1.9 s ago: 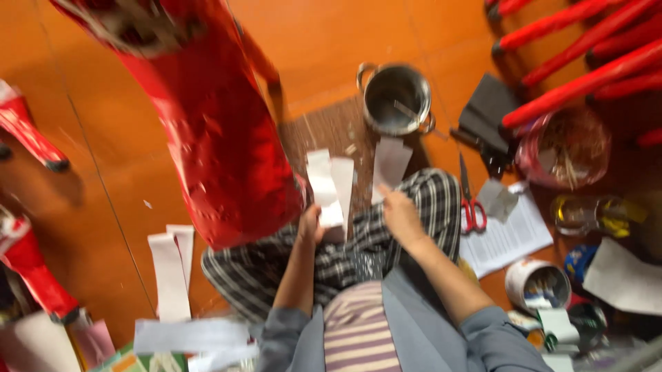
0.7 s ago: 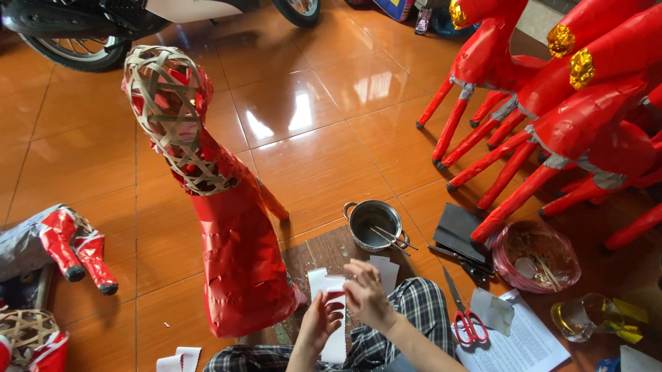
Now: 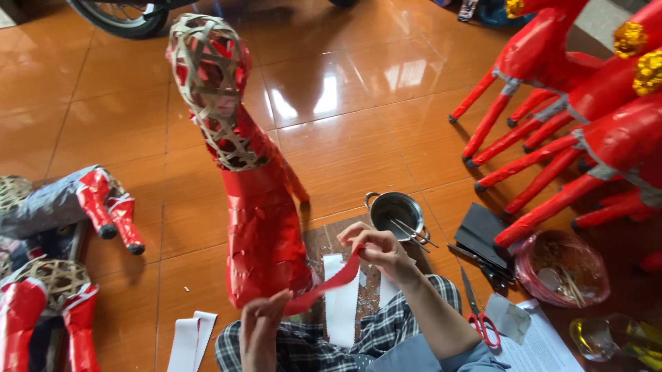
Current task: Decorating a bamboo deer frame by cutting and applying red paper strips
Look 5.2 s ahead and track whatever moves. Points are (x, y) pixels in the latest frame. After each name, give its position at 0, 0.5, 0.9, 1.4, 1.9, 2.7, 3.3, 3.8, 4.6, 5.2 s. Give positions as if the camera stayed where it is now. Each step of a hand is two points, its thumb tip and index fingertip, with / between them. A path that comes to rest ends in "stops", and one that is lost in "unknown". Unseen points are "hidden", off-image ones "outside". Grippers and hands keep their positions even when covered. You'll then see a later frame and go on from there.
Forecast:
red paper strip with white back: (331, 283) (309, 273) (266, 215) (244, 182) (252, 184) (248, 189) hidden hidden hidden hidden
small bunch of white-backed paper strips: (389, 289) (389, 289) (389, 289) (389, 289) (389, 289) (389, 289) (389, 289) (390, 261) (359, 278) (352, 269)
left hand: (273, 314)/(277, 308) (274, 297)/(276, 293) (214, 213)/(226, 211) (195, 160)/(208, 162) (201, 152)/(220, 146) (197, 185)/(181, 172) (300, 320)/(309, 318) (326, 311)/(332, 308) (366, 299)/(352, 272) (352, 296)/(353, 280)
right hand: (359, 252)/(353, 255) (339, 232)/(334, 234) (291, 177)/(288, 182) (264, 150)/(270, 155) (268, 150)/(263, 128) (306, 157)/(307, 142) (369, 293)/(375, 280) (400, 265)/(399, 253) (365, 292)/(358, 257) (358, 295)/(350, 280)

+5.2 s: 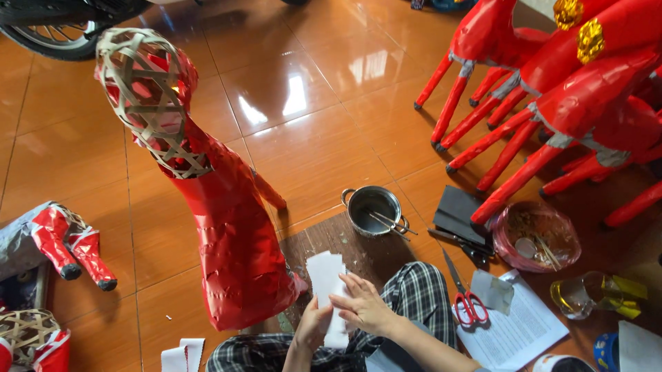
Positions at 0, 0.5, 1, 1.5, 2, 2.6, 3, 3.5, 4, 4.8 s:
red paper strip with white back: hidden hidden hidden hidden (329, 279) (318, 297) (321, 295) stops
small bunch of white-backed paper strips: (329, 281) (340, 293) (345, 282) (347, 283) (347, 276) stops
thin glue brush: (390, 225) (390, 225) (382, 226) (380, 227) (365, 235) (355, 243) (324, 280) (334, 310) (336, 329) (318, 274)
left hand: (335, 307)/(335, 289) (337, 311)/(338, 299) (335, 297)/(338, 292) (332, 295)/(334, 281) (320, 297)/(321, 287) (316, 297)/(305, 294) (324, 304)/(312, 312) (321, 306)/(314, 303) (319, 305)/(315, 302) (318, 303)/(317, 309)
right hand: (339, 308)/(330, 292) (342, 282)/(337, 281) (378, 235)/(376, 232) (387, 241)/(382, 234) (376, 258)/(373, 252) (368, 265)/(361, 260) (349, 294)/(336, 286) (365, 327)/(354, 321) (363, 351)/(353, 341) (342, 300)/(333, 286)

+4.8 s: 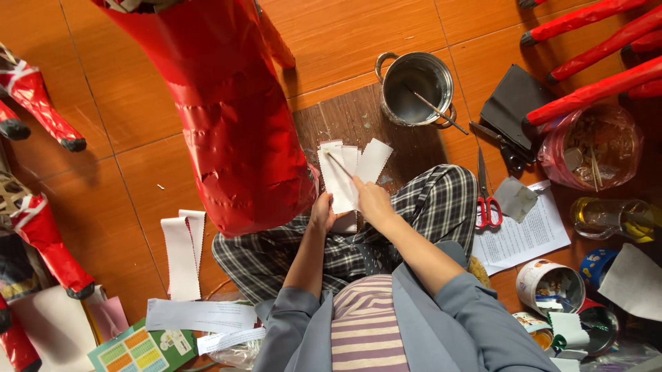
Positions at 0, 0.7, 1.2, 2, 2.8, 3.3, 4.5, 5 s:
red paper strip with white back: (338, 181) (335, 176) (330, 172) (327, 170) (287, 124) (196, 1) (196, 10) (187, 14)
thin glue brush: (342, 167) (355, 168) (425, 117) (443, 121) stops
left hand: (334, 191)/(330, 193) (336, 201)/(332, 189) (332, 208)/(337, 201) (334, 204)/(334, 199) (241, 207)/(240, 198) outside outside outside
right hand: (364, 196)/(355, 179) (371, 194)/(365, 178) (421, 143)/(419, 137) (350, 213)/(347, 194) (341, 105)/(327, 101) outside outside outside

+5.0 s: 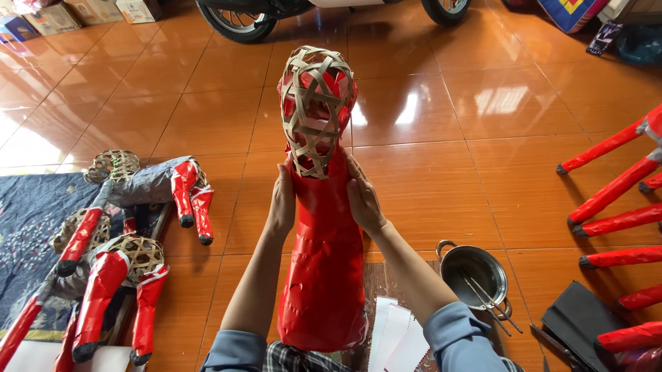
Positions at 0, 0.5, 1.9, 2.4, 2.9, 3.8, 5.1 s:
red paper strip with white back: (318, 187) (319, 188) (301, 168) hidden hidden hidden hidden
red paper strip with white back: hidden hidden (396, 320) (393, 318) (405, 332) (378, 324) (380, 327)
thin glue brush: (486, 306) (486, 306) (486, 306) (474, 286) (456, 288) (389, 309) (403, 371)
left hand: (281, 159)/(297, 147) (283, 157)/(309, 146) (399, 345)/(392, 333) (399, 352)/(392, 338) (393, 337)/(399, 329) (378, 325)/(369, 330) (370, 330)/(368, 336)
right hand: (352, 176)/(343, 153) (357, 174)/(341, 152) (406, 349)/(410, 341) (483, 310)/(476, 299) (462, 315)/(463, 317) (412, 342)/(403, 326) outside

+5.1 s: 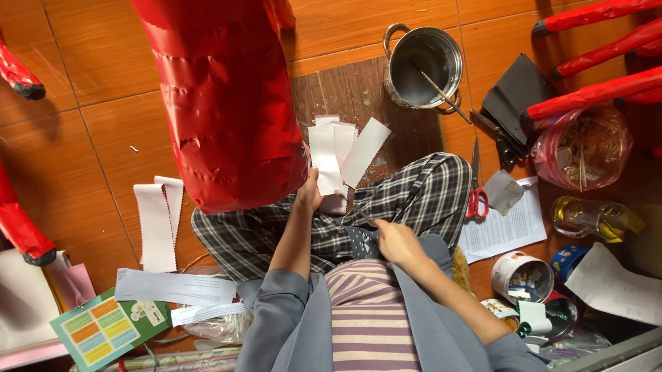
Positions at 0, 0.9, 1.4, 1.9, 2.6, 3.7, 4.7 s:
red paper strip with white back: (326, 160) (324, 161) (328, 163) (332, 158) (363, 156) outside outside
thin glue brush: (362, 212) (346, 146) (352, 152) (442, 105) stops
left hand: (315, 168)/(313, 171) (319, 167)/(318, 168) (322, 190)/(314, 172) (327, 187)/(328, 181) (356, 172)/(362, 163) outside outside
right hand: (381, 236)/(372, 226) (367, 178)/(354, 161) (369, 180)/(358, 163) (445, 126)/(432, 115) (362, 162)/(360, 136) outside outside

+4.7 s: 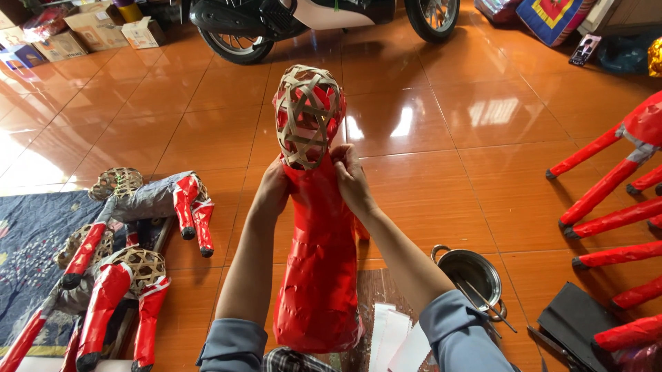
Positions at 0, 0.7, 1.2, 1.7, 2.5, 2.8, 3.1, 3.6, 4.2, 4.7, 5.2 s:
red paper strip with white back: hidden hidden hidden hidden (387, 345) (387, 345) (395, 338) (391, 340) (389, 340) (381, 339) (377, 335)
small bunch of white-backed paper strips: (412, 349) (412, 349) (412, 349) (412, 349) (412, 349) (412, 349) (420, 339) (403, 353) stops
thin glue brush: (479, 310) (479, 310) (479, 310) (479, 310) (479, 310) (479, 310) (479, 310) (479, 310) (468, 299) (439, 297) (390, 325)
left hand: (301, 149)/(305, 141) (275, 162)/(291, 146) (269, 160)/(294, 148) (259, 161)/(275, 144) outside (368, 361)/(372, 366) (381, 348)/(391, 355) (391, 358)/(395, 352) (385, 352)/(385, 340) (374, 347)/(375, 342) (378, 347)/(372, 340)
right hand: (337, 161)/(332, 152) (337, 179)/(326, 145) (337, 175)/(319, 149) (337, 176)/(324, 145) (381, 371)/(382, 363) (389, 359)/(400, 349) (399, 349)/(408, 355) (436, 340)/(437, 342) (479, 330)/(479, 322) (442, 325)/(427, 324) (415, 360)/(407, 344)

